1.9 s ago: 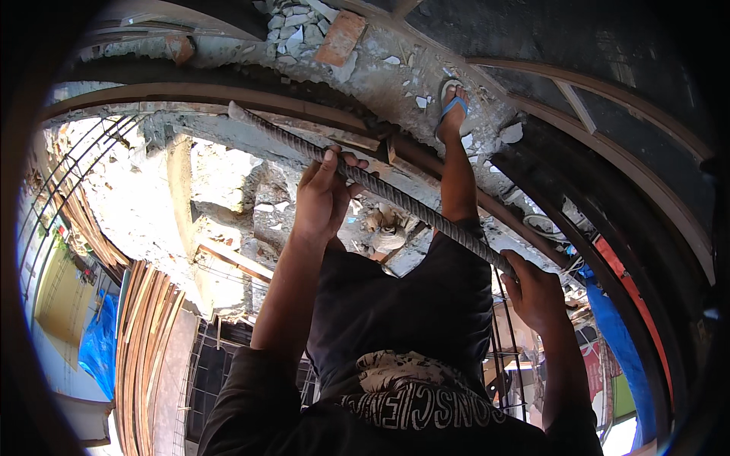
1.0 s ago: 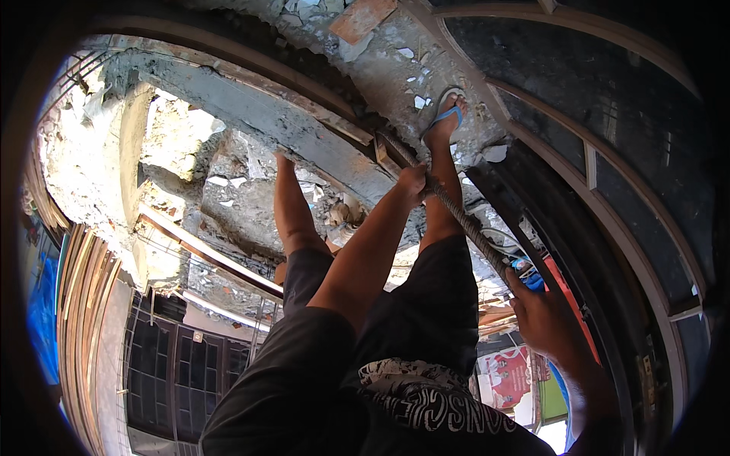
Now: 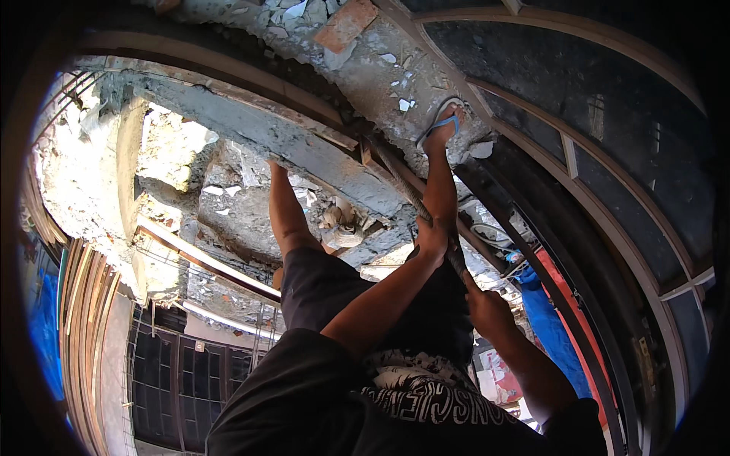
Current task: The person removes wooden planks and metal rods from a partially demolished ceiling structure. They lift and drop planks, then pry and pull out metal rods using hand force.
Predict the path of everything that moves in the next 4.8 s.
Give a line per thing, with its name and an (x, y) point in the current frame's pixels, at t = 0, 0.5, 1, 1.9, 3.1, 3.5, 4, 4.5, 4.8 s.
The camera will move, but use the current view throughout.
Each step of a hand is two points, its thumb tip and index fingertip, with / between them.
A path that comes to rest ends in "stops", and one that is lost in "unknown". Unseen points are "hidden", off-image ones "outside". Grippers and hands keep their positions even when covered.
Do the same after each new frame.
ribbed steel rebar crowbar: (433, 222) (446, 218) (436, 227) (436, 231) (429, 228) (424, 233) (452, 217) (437, 213) (431, 221)
left hand: (437, 217)/(430, 214) (441, 199)/(438, 202) (443, 222)/(429, 213) (440, 226)/(430, 223) (438, 233)/(427, 227) (436, 238)/(423, 230) (454, 209)/(444, 210) (384, 165)/(371, 151) (323, 140)/(319, 118)
right hand: (467, 300)/(469, 273) (485, 283)/(481, 253) (478, 303)/(476, 276) (487, 321)/(480, 283) (472, 307)/(469, 279) (465, 310)/(463, 283) (505, 283)/(494, 253) (492, 291)/(484, 264) (481, 303)/(476, 274)

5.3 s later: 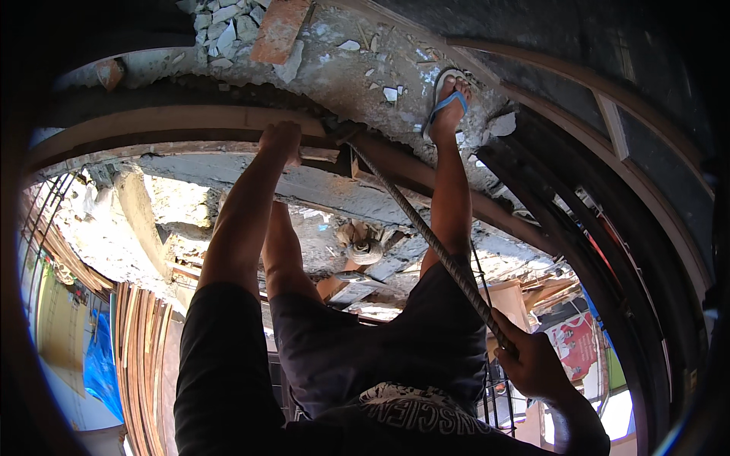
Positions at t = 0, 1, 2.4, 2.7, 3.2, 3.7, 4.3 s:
ribbed steel rebar crowbar: (438, 246) (422, 255) (451, 261) (451, 266) (459, 265) (461, 253) (441, 273)
left hand: (292, 164)/(292, 137) (292, 164)/(290, 135) (302, 168)/(290, 142) (313, 163)/(289, 144) (309, 164)/(289, 145) (335, 171)/(329, 129) (398, 203)/(392, 200)
right hand: (503, 355)/(499, 314) (471, 355)/(469, 324) (527, 379)/(510, 353) (535, 376)/(516, 360) (548, 366)/(529, 355) (558, 343)/(538, 337) (522, 391)/(512, 368)

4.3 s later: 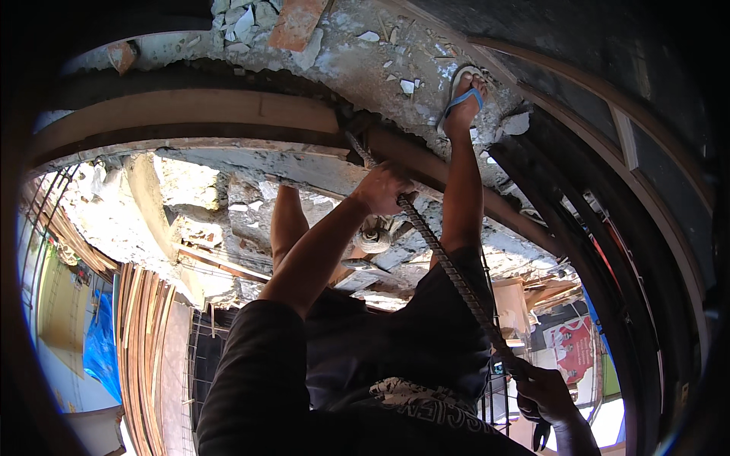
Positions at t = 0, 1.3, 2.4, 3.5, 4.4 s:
ribbed steel rebar crowbar: (449, 268) (479, 232) (413, 285) (423, 285) (415, 260)
left hand: (410, 196)/(404, 192) (424, 176)/(425, 168) (402, 201)/(390, 204) (388, 212)/(397, 197) (322, 154)/(322, 130)
right hand: (519, 387)/(510, 364) (564, 362)/(580, 347) (437, 392)/(448, 361) (441, 351)/(431, 347) (425, 297)/(426, 270)

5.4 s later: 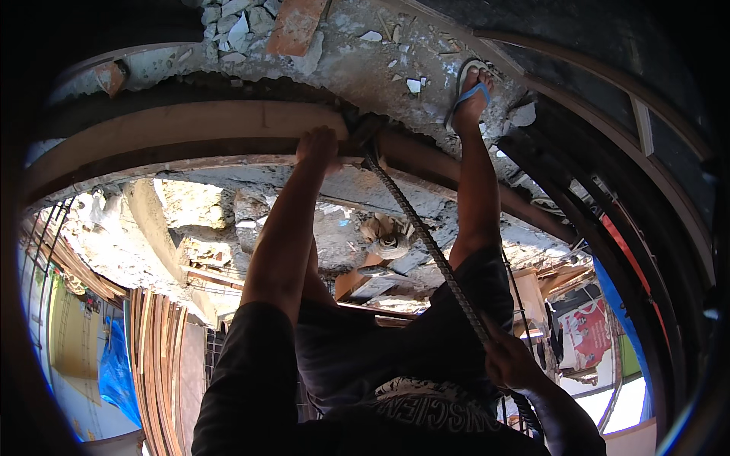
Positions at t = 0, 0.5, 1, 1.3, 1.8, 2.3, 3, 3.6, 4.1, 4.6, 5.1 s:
ribbed steel rebar crowbar: (449, 276) (431, 283) (430, 282) (434, 284) (413, 291) (443, 284) (495, 240) (411, 206) (178, 129) (270, 64) (284, 43)
long brown wooden plank: (188, 125) (179, 125) (174, 125) (171, 123) (171, 126) (176, 126) (181, 125) (156, 138) stops
left hand: (338, 167)/(329, 140) (336, 169)/(327, 140) (335, 170)/(327, 142) (336, 168)/(328, 139) (338, 163)/(330, 137) (338, 165)/(329, 138) (331, 157)/(329, 139) (313, 147)/(334, 119) (155, 146)/(145, 120) (234, 33)/(186, 5) outside
right hand: (486, 354)/(481, 324) (456, 355)/(455, 329) (460, 352)/(460, 327) (454, 347)/(459, 314) (433, 357)/(441, 321) (453, 337)/(462, 302) (523, 270)/(511, 248) (485, 307)/(483, 258) (373, 151)/(374, 131) (318, 122)/(324, 116) (314, 114)/(323, 115)

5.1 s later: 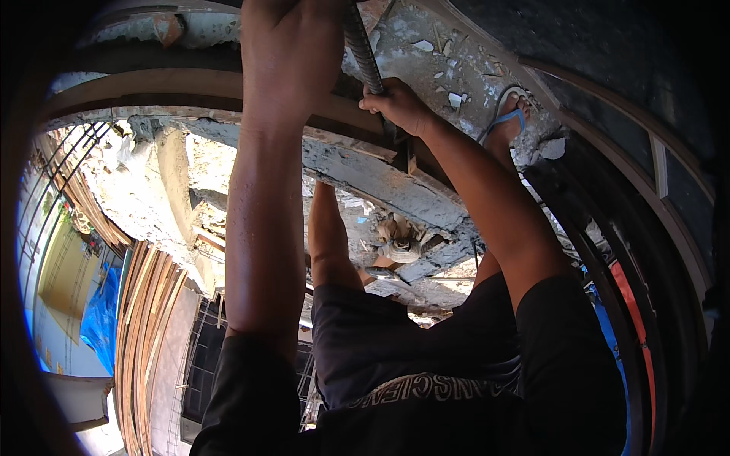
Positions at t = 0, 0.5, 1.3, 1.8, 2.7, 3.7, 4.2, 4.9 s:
ribbed steel rebar crowbar: (351, 28) (274, 204) (288, 244) (262, 184) (267, 221) (298, 219) (265, 241) (270, 190)
left hand: outside (181, 219)/(228, 257) (216, 301)/(232, 301) (163, 202)/(217, 228) (189, 268)/(203, 287) (247, 274)/(250, 274) (214, 283)/(215, 275) (116, 290)/(178, 307)
right hand: (360, 103)/(368, 106) (341, 153)/(350, 153) (322, 210)/(321, 200) (340, 156)/(343, 145) (313, 198)/(309, 184) (399, 193)/(403, 169) (383, 188)/(394, 163) (342, 138)/(359, 117)

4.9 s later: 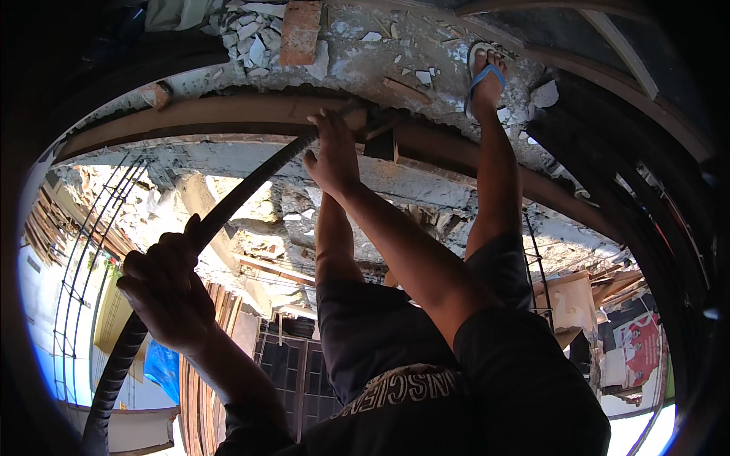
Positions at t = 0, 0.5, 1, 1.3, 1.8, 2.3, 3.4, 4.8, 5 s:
ribbed steel rebar crowbar: (228, 207) (239, 221) (248, 176) (251, 171) (243, 166) (228, 191) (308, 216) (202, 195) (236, 227)
left hand: (120, 276)/(158, 289) (137, 277)/(180, 288) (84, 222)/(154, 255) (85, 197)/(157, 250) (89, 186)/(154, 241) (115, 220)/(143, 249) (240, 238)/(248, 254) (136, 201)/(128, 187) (165, 268)/(166, 263)
right hand: (307, 148)/(312, 125) (312, 148)/(321, 151) (321, 134)/(327, 136) (322, 135)/(326, 132) (317, 138)/(323, 136) (303, 160)/(307, 153) (358, 184)/(359, 180) (289, 164)/(293, 152) (286, 190)/(290, 184)

